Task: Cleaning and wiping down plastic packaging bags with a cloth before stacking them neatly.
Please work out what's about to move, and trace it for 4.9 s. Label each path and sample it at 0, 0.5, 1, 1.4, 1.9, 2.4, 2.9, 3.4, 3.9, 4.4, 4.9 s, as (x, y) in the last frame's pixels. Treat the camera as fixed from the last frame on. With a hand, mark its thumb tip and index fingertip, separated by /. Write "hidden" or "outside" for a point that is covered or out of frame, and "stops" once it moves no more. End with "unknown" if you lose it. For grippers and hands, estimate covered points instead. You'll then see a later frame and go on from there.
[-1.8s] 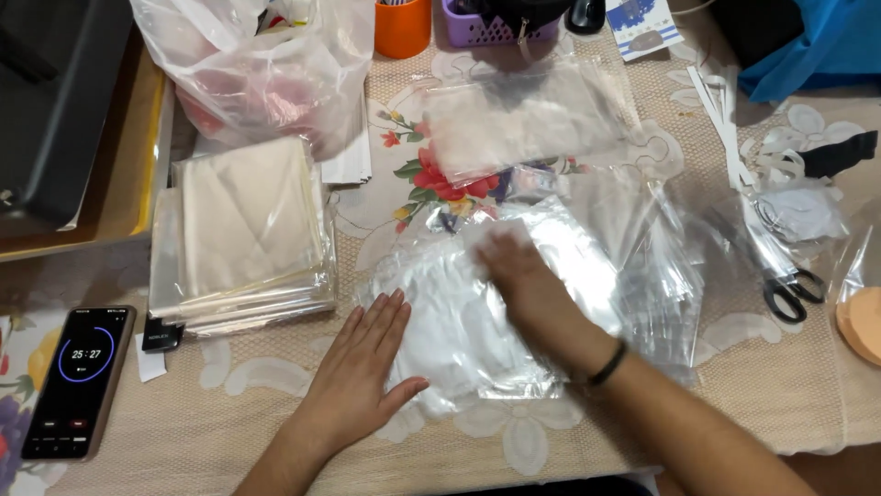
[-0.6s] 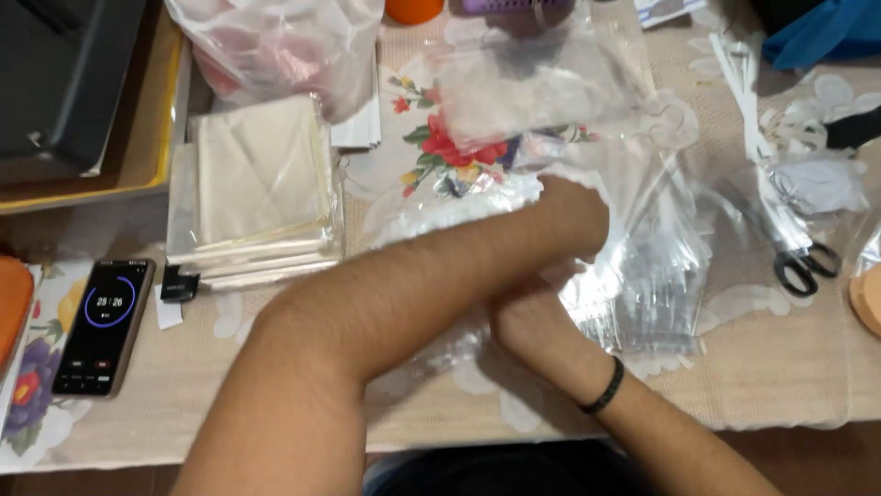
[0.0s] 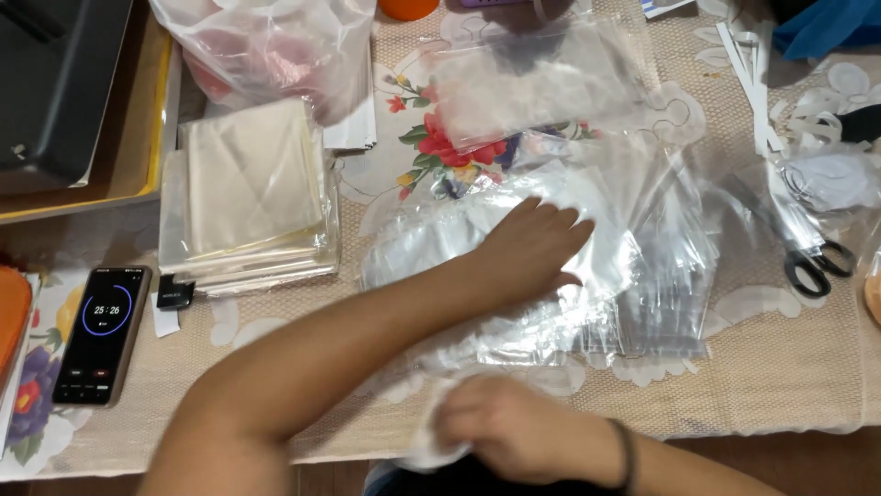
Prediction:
white wiping cloth: (435, 435) hidden hidden hidden (564, 364) (866, 296) (499, 370) (530, 486) outside outside (611, 260)
clear plastic bag: (482, 262) (482, 262) (462, 276) (464, 277) (472, 293) (498, 411) (480, 378) (480, 339) (469, 320) (493, 329) (560, 306)
left hand: (577, 287)/(575, 240) (452, 345)/(461, 325) (437, 336)/(442, 327) (430, 329)/(435, 324) (424, 283)/(440, 280) (523, 311)/(527, 325) (511, 300)/(496, 308) (527, 266)/(519, 268) (529, 238)/(519, 241) (572, 219)/(554, 225) (628, 204)/(575, 211)
right hand: (463, 429)/(441, 452) (508, 345)/(495, 303) (500, 336)/(485, 315) (493, 334)/(476, 318) (540, 313)/(530, 305) outside/(855, 205) (538, 393)/(491, 351) outside/(533, 470) outside outside (598, 266)/(639, 212)

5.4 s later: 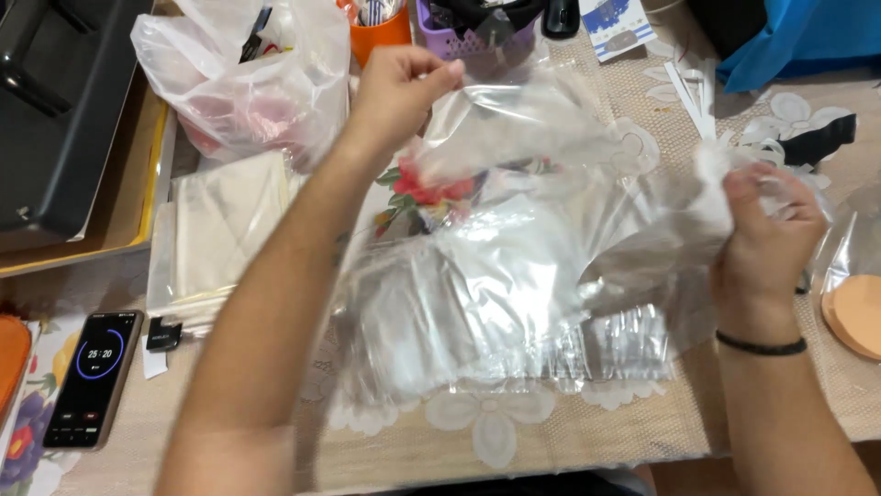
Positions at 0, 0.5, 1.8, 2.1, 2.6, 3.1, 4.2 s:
white wiping cloth: (672, 237) (662, 238) hidden (372, 185) (660, 188) (429, 351) (589, 253)
clear plastic bag: (509, 138) (508, 124) (498, 123) stops
left hand: (460, 71)/(458, 92) (408, 111)/(418, 121) (612, 151)/(561, 120) (605, 140)/(556, 117) (517, 233)/(508, 180) (408, 379)/(394, 316) (394, 360)/(394, 351)
right hand: (726, 176)/(743, 177) (716, 174)/(723, 173) (490, 131)/(489, 125) (404, 179)/(372, 160) (632, 179)/(634, 139) (460, 372)/(430, 321) (610, 247)/(581, 245)

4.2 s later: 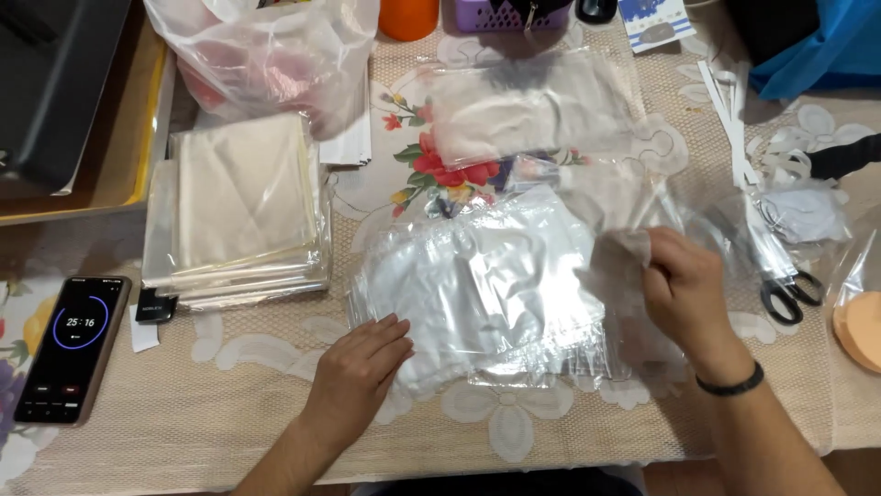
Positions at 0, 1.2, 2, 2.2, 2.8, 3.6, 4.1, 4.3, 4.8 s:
white wiping cloth: (624, 259) hidden (590, 301) (491, 324) (627, 223) (687, 231) (615, 157) (610, 163) (610, 177)
clear plastic bag: (468, 296) (472, 297) (503, 299) (503, 299) (505, 320) (559, 242) (536, 84) (528, 97) (531, 107)
left hand: (410, 354)/(411, 345) (490, 219)/(485, 231) (556, 420)/(550, 393) (529, 465)/(556, 390) (526, 460)/(540, 430) (496, 234)/(510, 178) (454, 136)/(453, 129) (442, 101)/(438, 91) (489, 120)/(455, 72)
right hand: (647, 254)/(616, 250) (502, 281)/(476, 257) (613, 308)/(582, 291) (526, 326)/(470, 310) (648, 206)/(639, 198) (619, 231)/(616, 223) (623, 98)/(631, 109) (607, 114)/(611, 123) (584, 171)/(594, 159)

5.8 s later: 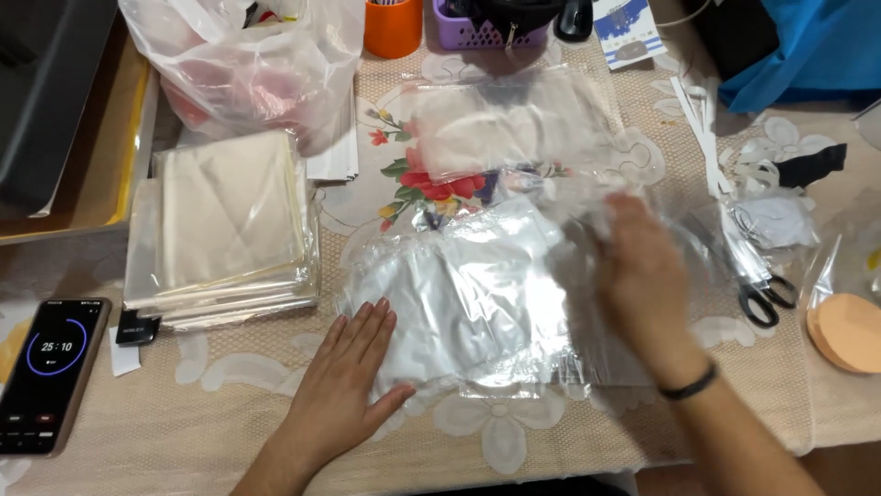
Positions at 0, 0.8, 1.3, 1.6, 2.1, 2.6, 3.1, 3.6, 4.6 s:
white wiping cloth: (589, 245) (615, 221) (509, 247) (411, 326) (379, 304) (374, 276) (370, 248) (496, 224) (433, 306)
clear plastic bag: (440, 310) (440, 310) (440, 310) (440, 310) (440, 310) (440, 310) (440, 310) (440, 310) (448, 347)
left hand: (413, 385)/(393, 312) (411, 385)/(394, 311) (410, 388)/(394, 316) (417, 401)/(362, 297) (419, 408)/(354, 297) (418, 408)/(393, 325) (411, 397)/(419, 373) (424, 436)/(421, 373) (456, 495)/(470, 429)
right hand: (579, 249)/(589, 208) (706, 173)/(691, 194) (507, 287)/(487, 252) (452, 341)/(430, 304) (407, 305)/(383, 281) (403, 297)/(377, 271) (402, 279)/(351, 279) (510, 238)/(491, 212) (459, 355)/(425, 336)

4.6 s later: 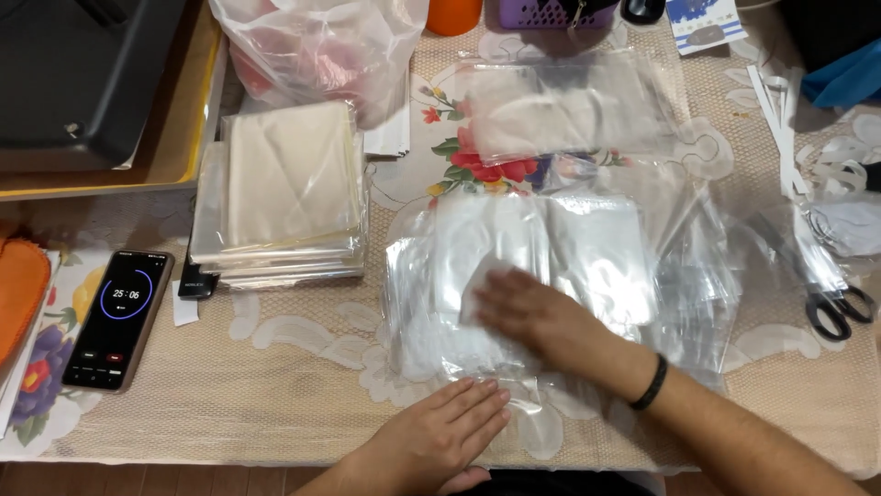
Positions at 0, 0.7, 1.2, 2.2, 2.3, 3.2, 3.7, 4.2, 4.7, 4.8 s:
white wiping cloth: (480, 287) (520, 433) (628, 435) (668, 288) (814, 279) hidden hidden (500, 332) (538, 325) (544, 324)
clear plastic bag: (489, 331) (504, 362) (529, 400) (529, 380) (532, 378) (526, 375) (525, 375) (491, 377) (492, 379) (503, 374)
left hand: (492, 475)/(510, 413) (496, 467)/(503, 451) (497, 433)/(452, 318) (478, 334)/(539, 280) (479, 332)/(534, 275) (501, 343)/(548, 288) (473, 340)/(527, 286) (448, 299)/(522, 289) (459, 302)/(537, 277) (455, 303)/(546, 281)
right hand: (503, 338)/(471, 316) (534, 481)/(532, 434) (602, 443)/(594, 430) (671, 300)/(658, 262) (757, 286)/(782, 272) (550, 319)/(528, 286) (603, 263)/(596, 234) (525, 375)/(504, 341) (506, 348)/(476, 306) (538, 290)/(529, 243)

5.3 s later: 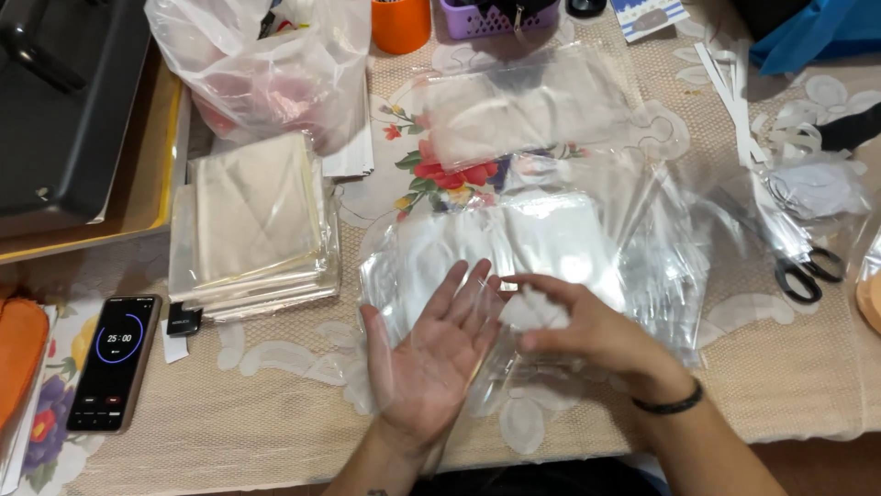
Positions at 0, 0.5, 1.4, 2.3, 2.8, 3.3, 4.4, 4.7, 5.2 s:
white wiping cloth: (534, 314) (548, 311) (731, 164) (654, 28) (585, 35) (645, 181) (592, 125) (624, 88) (658, 42)
clear plastic bag: (454, 365) (467, 341) (570, 161) (527, 97) (499, 108) (528, 109) (520, 105) (531, 99) (516, 104)
left hand: (359, 302)/(465, 263) (415, 305)/(421, 285) (448, 91)/(447, 88) (434, 101)/(432, 110) (429, 107)/(419, 110) (524, 204)/(512, 184) (508, 166)/(504, 139) (506, 142)/(487, 101) (396, 68)/(401, 89)
right hand: (516, 331)/(503, 281) (521, 345)/(516, 303) (687, 181)/(708, 170) (624, 63)/(641, 50) (572, 53)/(593, 16) (632, 196)/(636, 174) (582, 152)/(586, 108) (603, 128)/(614, 98) (641, 60)/(644, 39)

